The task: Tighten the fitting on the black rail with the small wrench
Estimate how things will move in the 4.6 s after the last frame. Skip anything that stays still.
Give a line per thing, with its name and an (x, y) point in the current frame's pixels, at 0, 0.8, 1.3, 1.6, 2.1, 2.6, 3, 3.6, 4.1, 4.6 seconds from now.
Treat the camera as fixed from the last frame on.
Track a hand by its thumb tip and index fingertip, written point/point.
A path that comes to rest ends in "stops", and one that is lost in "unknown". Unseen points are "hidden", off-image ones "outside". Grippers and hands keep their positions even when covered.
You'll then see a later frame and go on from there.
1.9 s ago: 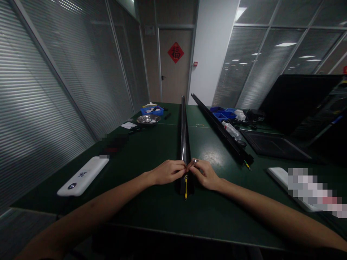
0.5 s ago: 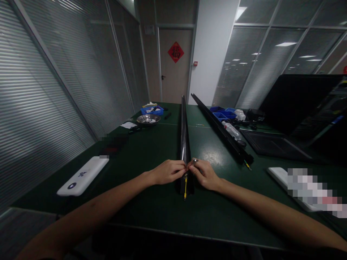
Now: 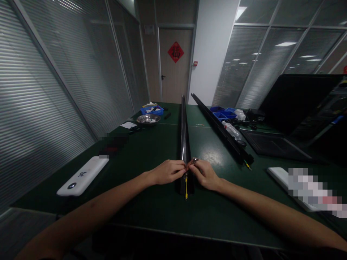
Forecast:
right hand: (190, 167)/(188, 170) (190, 168)/(189, 173) (190, 167)/(189, 172) (190, 167)/(188, 171) (190, 167)/(188, 172) (190, 167)/(188, 172) (190, 167)/(188, 173) (189, 168)/(185, 170) (191, 160)/(186, 159) (196, 151)/(191, 149)

